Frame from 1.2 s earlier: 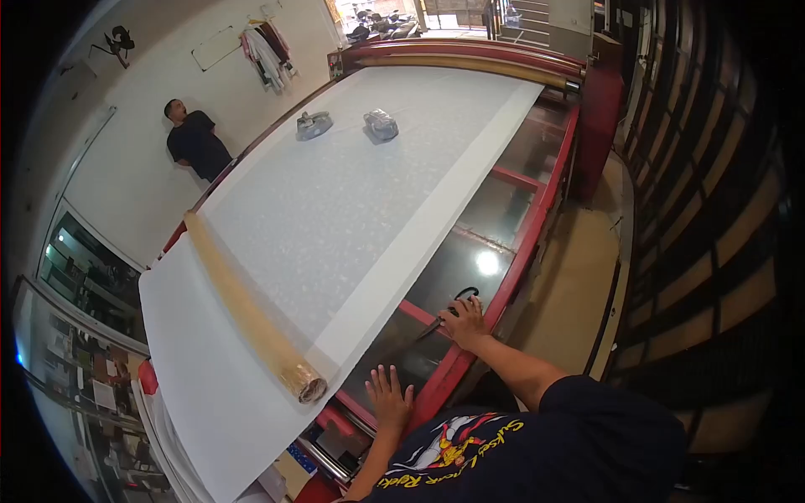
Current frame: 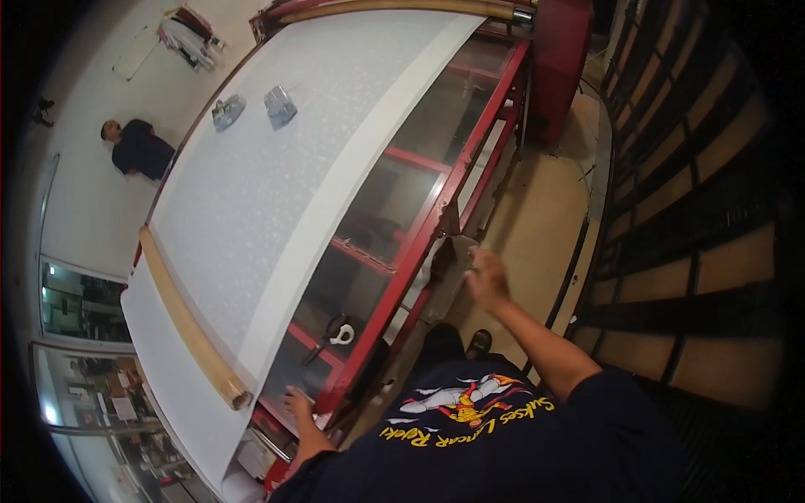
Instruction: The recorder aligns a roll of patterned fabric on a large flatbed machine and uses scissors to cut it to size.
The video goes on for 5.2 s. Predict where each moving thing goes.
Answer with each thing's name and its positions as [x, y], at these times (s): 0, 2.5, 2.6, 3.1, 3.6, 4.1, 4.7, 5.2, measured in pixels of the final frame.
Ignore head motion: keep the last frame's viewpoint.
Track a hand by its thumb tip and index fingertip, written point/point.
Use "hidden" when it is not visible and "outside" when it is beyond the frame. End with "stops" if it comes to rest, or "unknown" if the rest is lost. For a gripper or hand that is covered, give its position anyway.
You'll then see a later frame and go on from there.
gray wrapped rectangular weight: [279, 107] [279, 107] [279, 107] [279, 107] [279, 107] [279, 107] [282, 98] [321, 91]
left hand: [288, 386]/[274, 395] [385, 181]/[365, 172] unknown
right hand: [470, 274]/[474, 249] [563, 181]/[561, 183] [518, 140]/[518, 140] [454, 49]/[454, 39] [456, 49]/[458, 37] [423, 47]/[426, 39] [270, 110]/[271, 96] [325, 102]/[317, 86]

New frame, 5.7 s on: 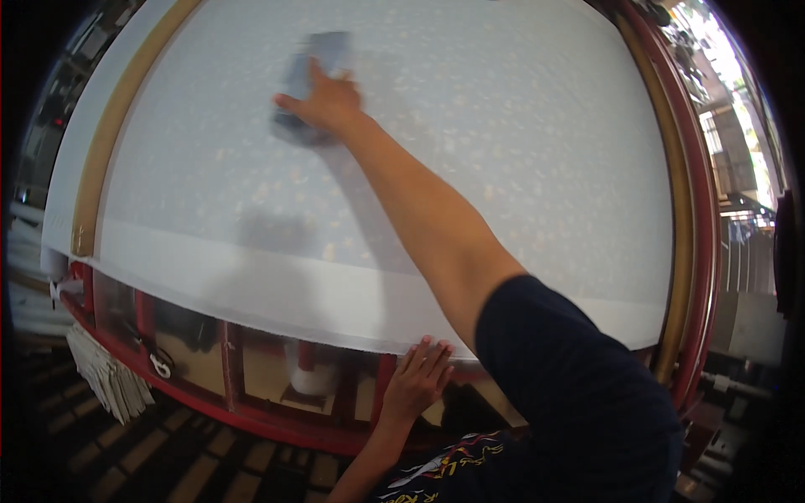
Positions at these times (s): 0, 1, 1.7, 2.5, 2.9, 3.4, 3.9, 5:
gray wrapped rectangular weight: [316, 86] [232, 58] stops
white patterned fabric sheet: [384, 176] [601, 220] [613, 238] [609, 252] stops
left hand: [450, 371]/[449, 348] [485, 351]/[492, 338] [479, 347]/[480, 338] [477, 385]/[475, 356] [455, 426]/[453, 406] [456, 425]/[452, 403] unknown
right hand: [280, 106]/[322, 59] [613, 345]/[614, 344] [609, 346]/[611, 342] unknown

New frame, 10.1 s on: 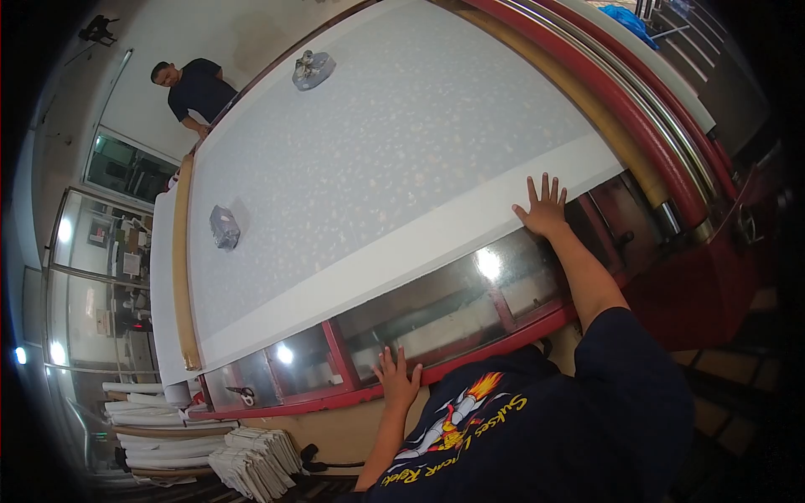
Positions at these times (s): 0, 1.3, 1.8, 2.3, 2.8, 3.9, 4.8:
white patterned fabric sheet: [380, 174] [380, 174] [380, 174] [380, 174] [380, 174] [380, 174] [201, 302]
left hand: [421, 367]/[399, 347] [408, 305]/[393, 286] [409, 305]/[394, 285] [407, 377]/[391, 359] [376, 409]/[360, 395] [337, 480]/[335, 477] [158, 362]/[157, 360]
right hand: [517, 206]/[533, 177] [467, 189]/[474, 161] unknown

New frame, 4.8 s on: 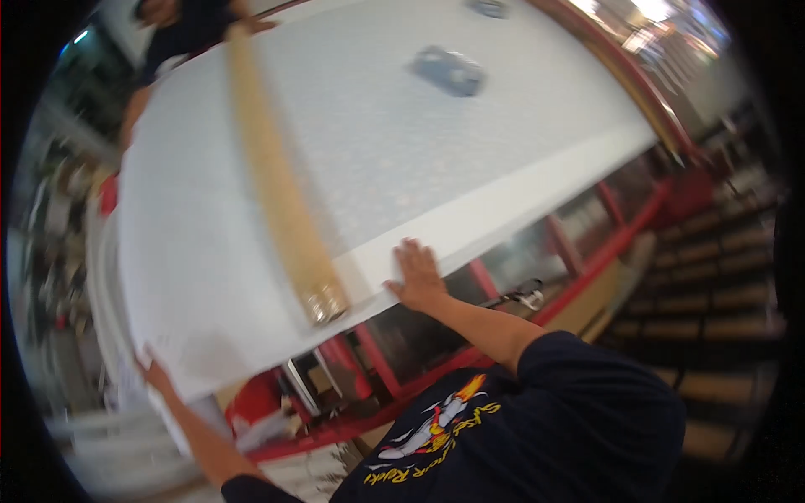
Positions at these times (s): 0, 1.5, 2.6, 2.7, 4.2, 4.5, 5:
gray wrapped rectangular weight: [448, 70] [448, 70] [448, 70] [448, 70] [344, 111] [331, 115] [331, 115]
white patterned fabric sheet: [377, 163] [355, 181] [385, 150] [385, 150] [385, 150] [385, 150] [399, 142]
left hand: [135, 362]/[127, 359] [120, 333]/[110, 317] [394, 312]/[377, 296] [392, 313]/[376, 297] [402, 311]/[395, 296] [399, 311]/[389, 298] [357, 342]/[354, 330]
right hand: [377, 286]/[387, 251] [390, 287]/[400, 252] [486, 208]/[496, 177] [496, 193]/[509, 164] [377, 139]/[382, 103] [425, 283]/[413, 240] [440, 299]/[437, 257]

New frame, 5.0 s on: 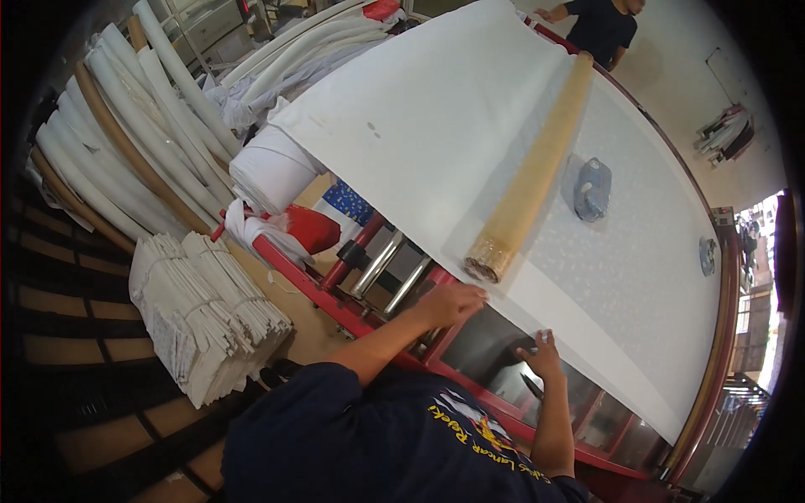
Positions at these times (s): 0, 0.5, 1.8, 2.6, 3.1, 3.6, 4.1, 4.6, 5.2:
white patterned fabric sheet: [585, 251] [572, 255] [605, 247] stops
left hand: [479, 306]/[484, 299] [305, 138]/[289, 116] [440, 279]/[452, 254] [535, 349]/[545, 326] [615, 419]/[629, 406] [627, 418]/[631, 409] [626, 412]/[633, 402] [640, 427]/[648, 414] [631, 434]/[636, 418]
right hand: [517, 352]/[543, 330] [515, 352]/[544, 336] [506, 347]/[538, 327] outside outside [573, 489]/[579, 486] [649, 459]/[653, 456] [656, 438]/[664, 433] [659, 437]/[665, 432]

